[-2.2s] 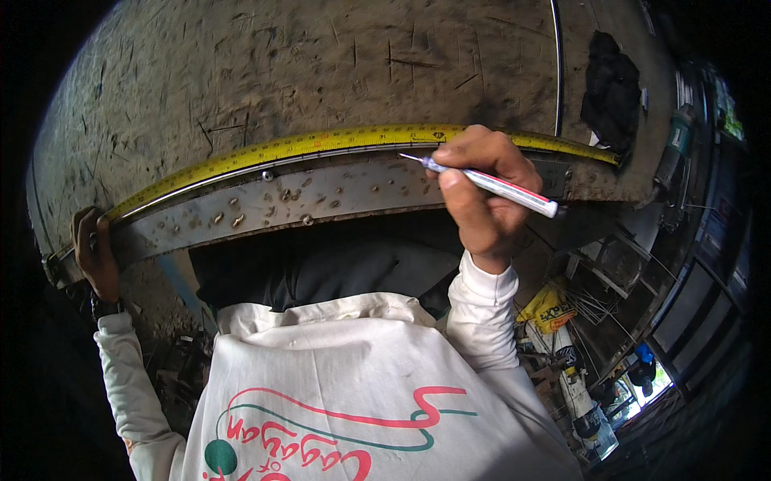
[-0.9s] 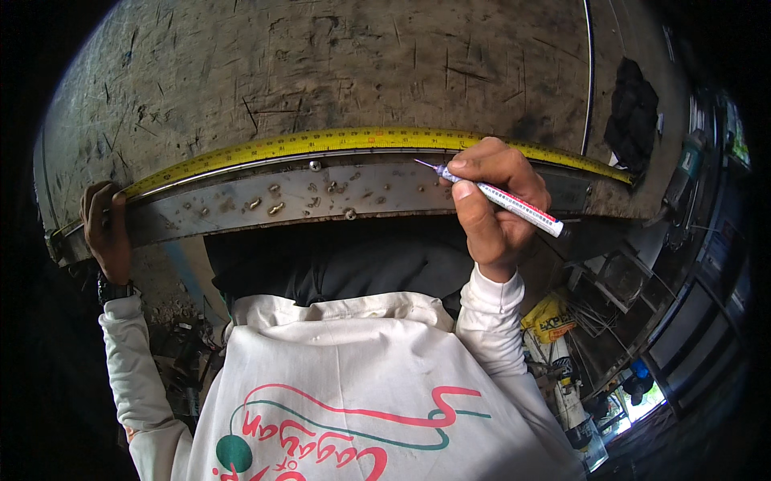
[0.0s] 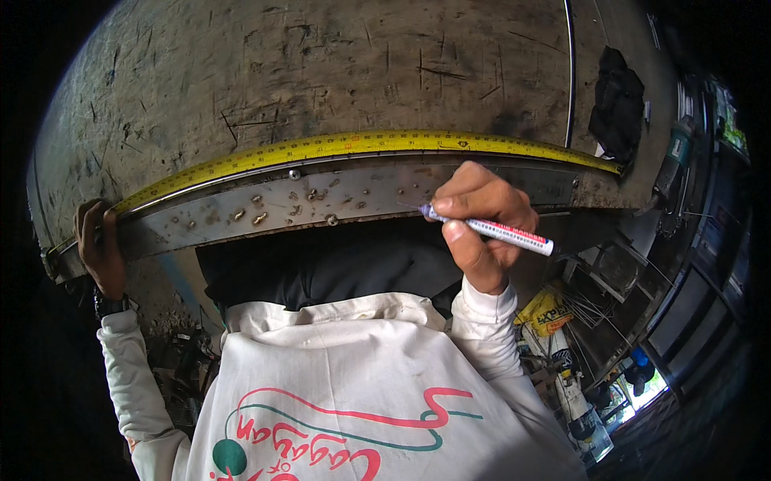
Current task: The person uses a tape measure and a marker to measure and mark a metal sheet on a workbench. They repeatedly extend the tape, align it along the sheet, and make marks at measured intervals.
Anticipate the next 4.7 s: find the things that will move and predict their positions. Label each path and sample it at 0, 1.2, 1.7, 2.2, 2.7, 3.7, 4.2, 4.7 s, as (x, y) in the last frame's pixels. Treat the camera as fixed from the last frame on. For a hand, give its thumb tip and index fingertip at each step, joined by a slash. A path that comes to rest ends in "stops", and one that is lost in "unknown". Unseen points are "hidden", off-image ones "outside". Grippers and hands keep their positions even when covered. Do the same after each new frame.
yellow tape measure: (271, 154) (281, 155) (282, 156) (283, 154) (283, 156) (284, 154) (287, 148) (288, 148)
white and red marker: (494, 230) (466, 205) (466, 198) (473, 201) (470, 198) (427, 198) (421, 199) (384, 197)
right hand: (449, 222)/(448, 208) (425, 198)/(424, 177) (424, 183)/(426, 167) (430, 190)/(431, 173) (428, 187)/(427, 170) (379, 185)/(377, 174) (375, 191)/(372, 175) (334, 186)/(333, 172)

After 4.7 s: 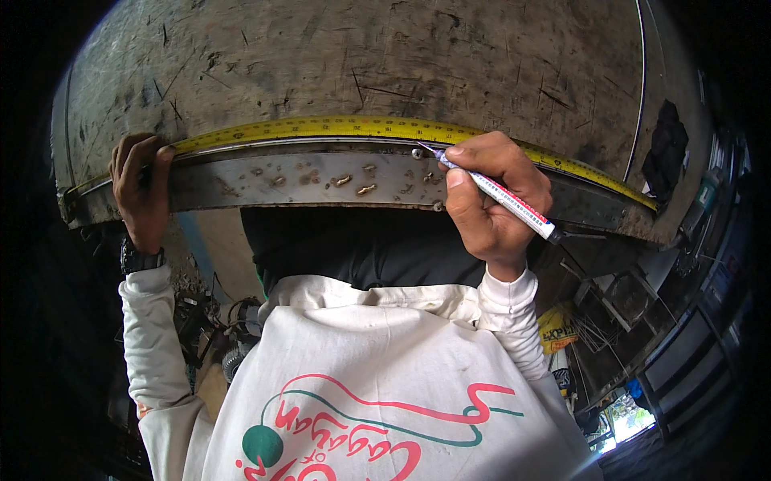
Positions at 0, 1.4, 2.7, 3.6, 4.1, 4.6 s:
white and red marker: (501, 195) (505, 204) (522, 208) (462, 193) (469, 188) (448, 188)
right hand: (453, 174)/(458, 161) (466, 187)/(475, 161) (477, 187)/(486, 173) (409, 173)/(413, 161) (421, 171)/(424, 157) (396, 171)/(398, 157)

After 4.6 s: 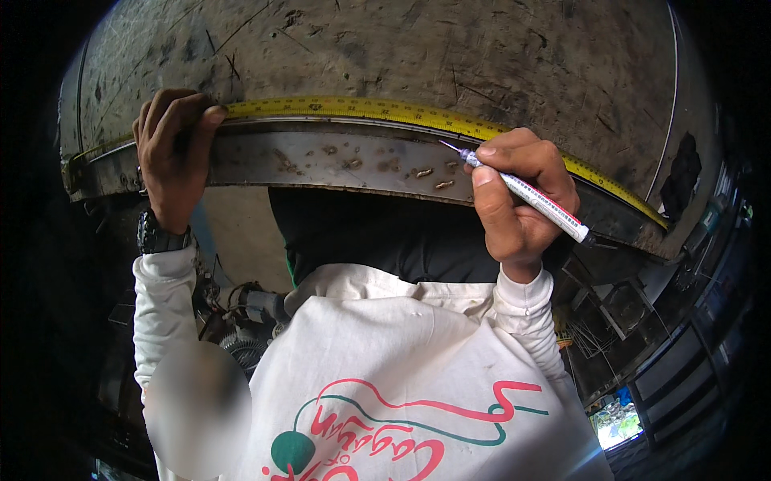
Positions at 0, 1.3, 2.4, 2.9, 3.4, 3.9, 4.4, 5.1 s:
yellow tape measure: (448, 121) (446, 119) (439, 120) (434, 118) (431, 119) (429, 116) (449, 122) (454, 82)
white and red marker: (530, 195) (507, 188) (491, 199) (467, 178) (464, 179) (460, 176) (579, 177) (635, 172)
left hand: (217, 108)/(206, 104) (220, 109)/(208, 104) (223, 109)/(208, 104) (224, 110)/(209, 104) (228, 112)/(211, 103) (227, 112)/(211, 104) (228, 109)/(213, 100) (211, 84)/(199, 78)
right hand: (481, 172)/(486, 158) (454, 162)/(459, 155) (441, 178)/(443, 163) (415, 157)/(418, 138) (416, 157)/(418, 137) (409, 156)/(412, 136) (565, 146)/(572, 112) (612, 140)/(617, 135)

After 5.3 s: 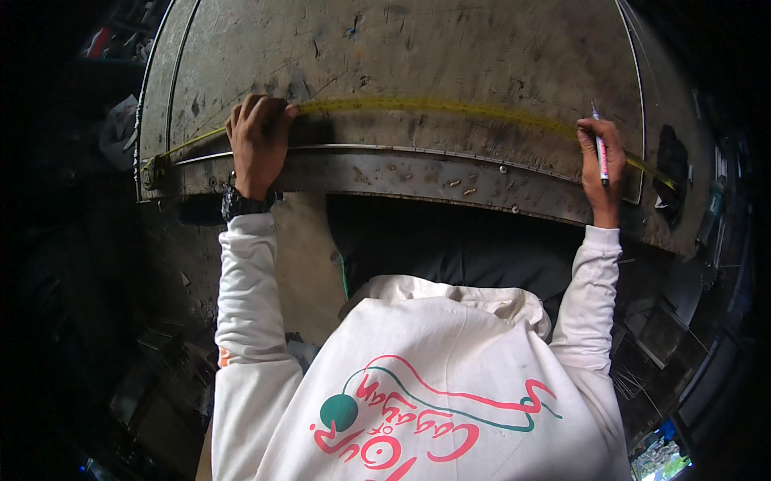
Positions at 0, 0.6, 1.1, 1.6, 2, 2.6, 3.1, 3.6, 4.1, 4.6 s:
yellow tape measure: (467, 107) (459, 108) (459, 108) (461, 108) (461, 108) (459, 110) (461, 111) (437, 96) (414, 98) (402, 103)
white and red marker: (600, 149) (598, 149) (599, 149) (599, 148) (600, 148) (602, 150) (603, 151) (668, 220) (661, 220) (661, 221)
left hand: (291, 109)/(283, 105) (286, 112)/(281, 104) (286, 110)/(280, 105) (286, 111)/(279, 105) (285, 112)/(277, 105) (286, 114)/(277, 107) (281, 112)/(275, 107) (247, 118)/(247, 111) (224, 128)/(228, 121) (221, 128)/(224, 121)

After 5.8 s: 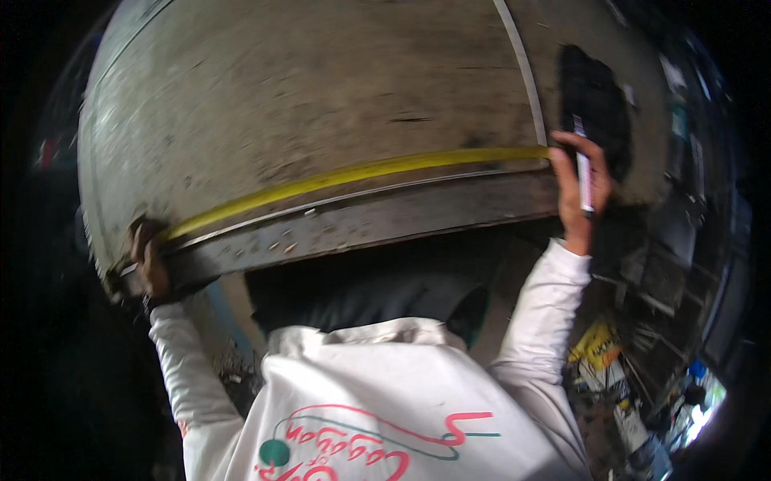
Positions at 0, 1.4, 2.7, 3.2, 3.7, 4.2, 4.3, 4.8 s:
yellow tape measure: (279, 192) (309, 176) (321, 181) (321, 184) (321, 183) (316, 185) stops
white and red marker: (583, 172) (616, 168) stops
left hand: (158, 237)/(157, 227) (182, 223)/(176, 219) (189, 230)/(180, 221) stops
right hand: (558, 151)/(566, 137) (600, 142)/(600, 135) (606, 139)/(608, 131) stops

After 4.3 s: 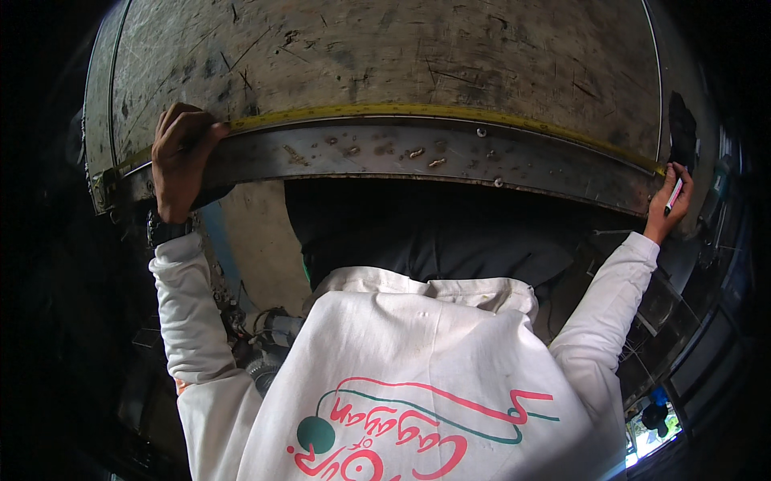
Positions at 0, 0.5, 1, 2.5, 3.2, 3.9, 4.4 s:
yellow tape measure: (435, 111) (434, 111) (436, 110) (477, 115) (477, 117) (448, 116) (436, 114)
left hand: (221, 128)/(212, 123) (222, 128)/(212, 123) (224, 127)/(213, 122) (176, 143)/(171, 141) (181, 140)/(176, 140) (204, 136)/(193, 138) (218, 133)/(205, 133)

